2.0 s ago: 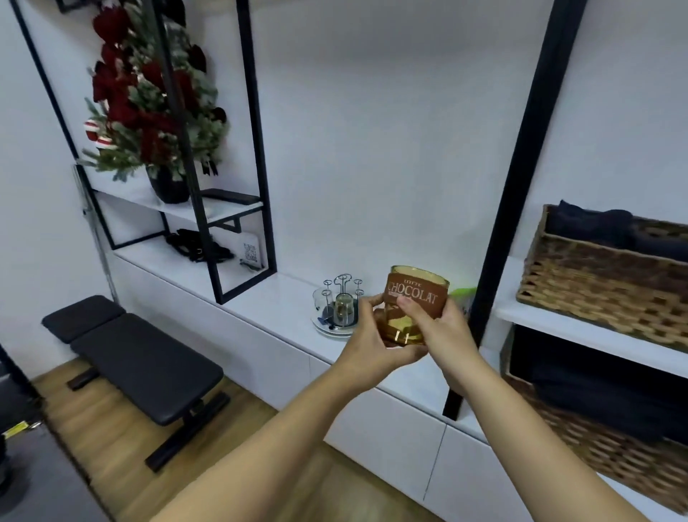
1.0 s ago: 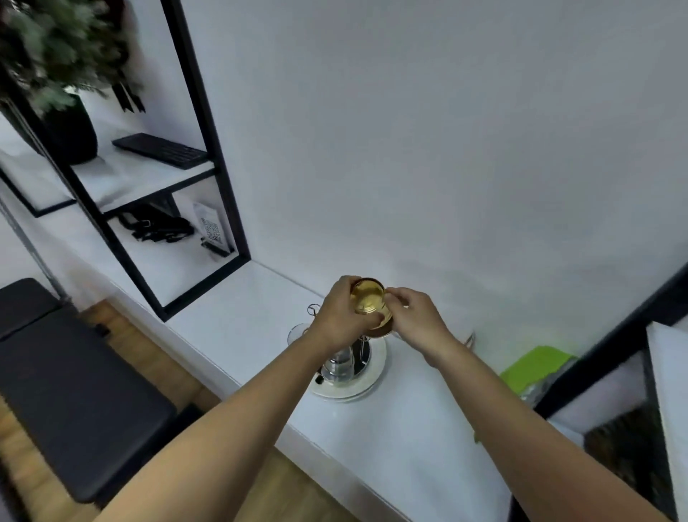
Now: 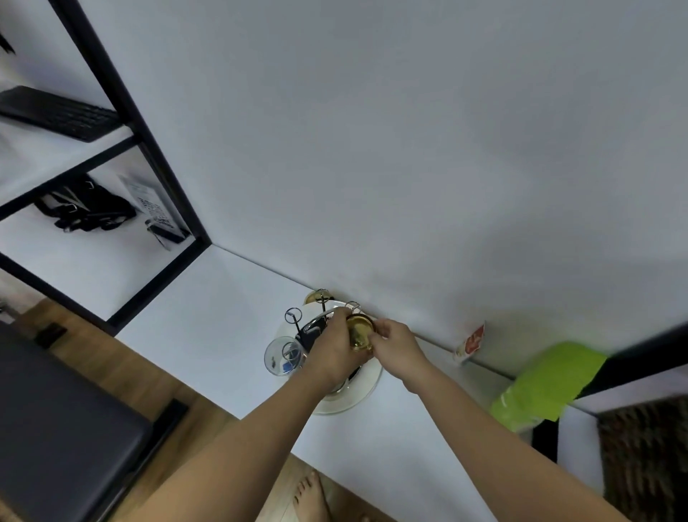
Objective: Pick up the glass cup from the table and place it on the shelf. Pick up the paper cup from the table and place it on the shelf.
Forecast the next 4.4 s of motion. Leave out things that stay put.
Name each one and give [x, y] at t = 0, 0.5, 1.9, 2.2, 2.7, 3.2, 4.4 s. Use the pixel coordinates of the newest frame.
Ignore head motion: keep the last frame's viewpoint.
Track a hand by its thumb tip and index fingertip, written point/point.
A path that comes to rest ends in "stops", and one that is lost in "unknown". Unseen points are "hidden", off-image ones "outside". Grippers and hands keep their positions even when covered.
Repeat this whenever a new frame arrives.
amber glass cup: [360, 332] [361, 334] [360, 362] [360, 362] [360, 362] hidden hidden
left hand: [376, 350]/[355, 315] [369, 353]/[355, 317] [384, 178]/[363, 124] [397, 59]/outside outside unknown
right hand: [369, 333]/[359, 336] [370, 344]/[359, 347] [381, 207]/[388, 166] [348, 155]/outside [50, 314]/[45, 224] unknown

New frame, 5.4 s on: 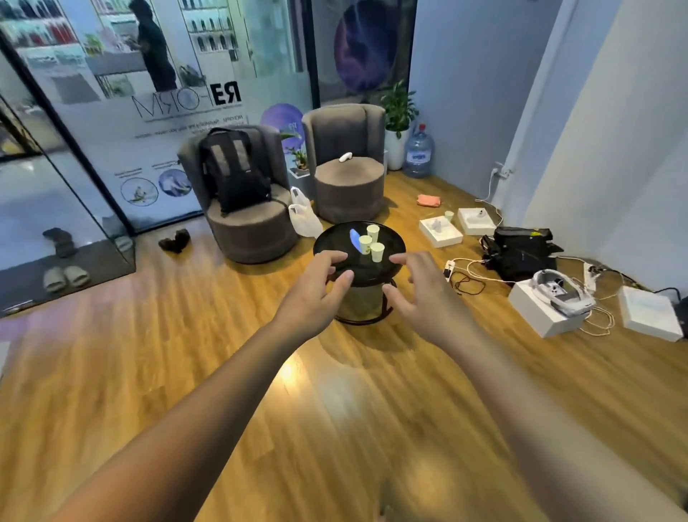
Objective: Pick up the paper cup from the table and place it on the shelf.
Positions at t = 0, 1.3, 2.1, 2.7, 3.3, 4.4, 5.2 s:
white paper cup: [377, 252] [377, 252] [377, 251] [399, 191] [473, 80] outside hidden
left hand: [350, 269]/[348, 254] [371, 217]/[366, 208] [376, 256]/[373, 249] [397, 198]/[397, 190] [469, 90]/[473, 78] [673, 124]/outside unknown
right hand: [386, 284]/[391, 255] [382, 207]/[388, 197] [377, 252]/[383, 241] [393, 191]/[402, 186] [461, 78]/[479, 71] [679, 108]/outside unknown

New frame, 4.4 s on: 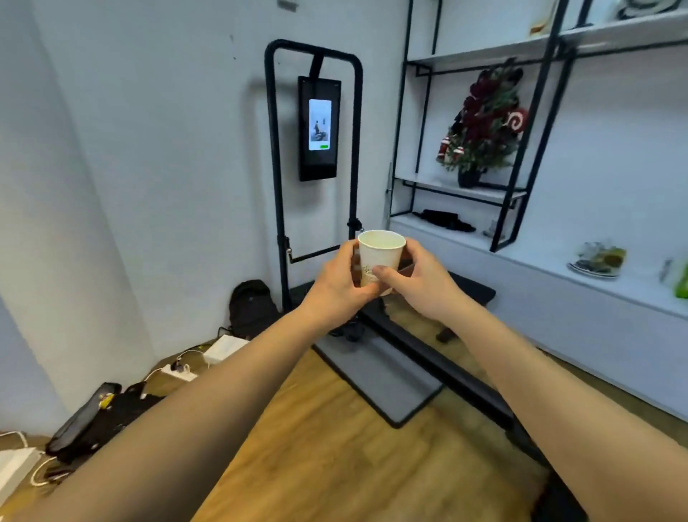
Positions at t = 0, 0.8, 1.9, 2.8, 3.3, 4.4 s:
white paper cup: [381, 257] outside outside outside [678, 179] [595, 222]
left hand: [393, 278]/[372, 244] outside outside outside [659, 191]/[649, 185] [594, 231]/[590, 228]
right hand: [372, 266]/[384, 239] outside outside outside [661, 190]/[658, 189] [594, 228]/[591, 228]

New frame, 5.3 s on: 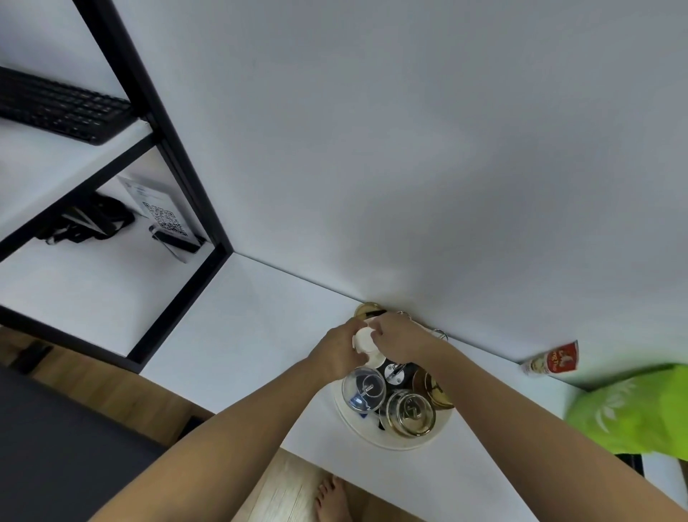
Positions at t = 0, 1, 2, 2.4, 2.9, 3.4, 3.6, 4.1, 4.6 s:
white paper cup: [368, 344] [393, 412] hidden hidden hidden hidden hidden hidden hidden
left hand: [363, 359]/[364, 329] [309, 46]/outside unknown
right hand: [375, 329]/[369, 324] [389, 55]/outside unknown

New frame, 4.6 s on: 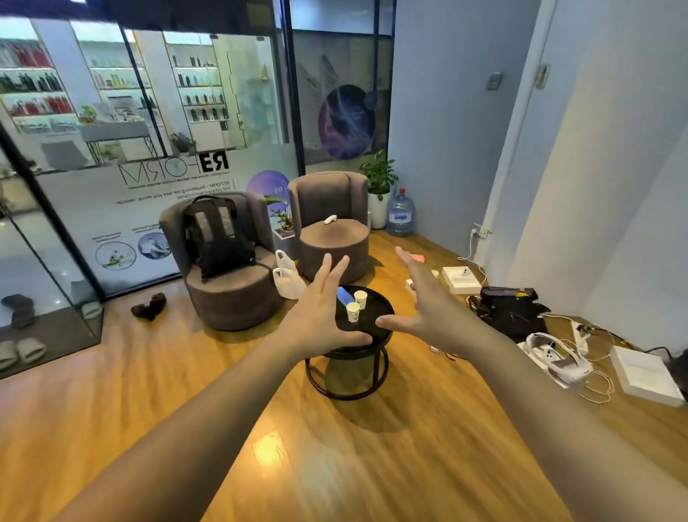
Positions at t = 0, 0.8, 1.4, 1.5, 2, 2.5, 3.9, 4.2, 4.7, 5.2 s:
white paper cup: [353, 312] [353, 312] [353, 312] [353, 312] [353, 309] [372, 236] [517, 121] [589, 125] outside hidden
left hand: [372, 337]/[348, 256] [350, 277]/[338, 250] [350, 304]/[344, 291] [350, 310]/[345, 298] [353, 311]/[352, 307] [373, 240]/[373, 237] [516, 134]/[529, 106] [579, 138]/[603, 101] outside unknown
right hand: [372, 319]/[392, 246] [354, 268]/[366, 248] [349, 295]/[359, 283] [349, 304]/[359, 292] [351, 311]/[356, 305] [367, 237]/[377, 236] [507, 114]/[533, 110] [587, 129]/[627, 114] outside unknown

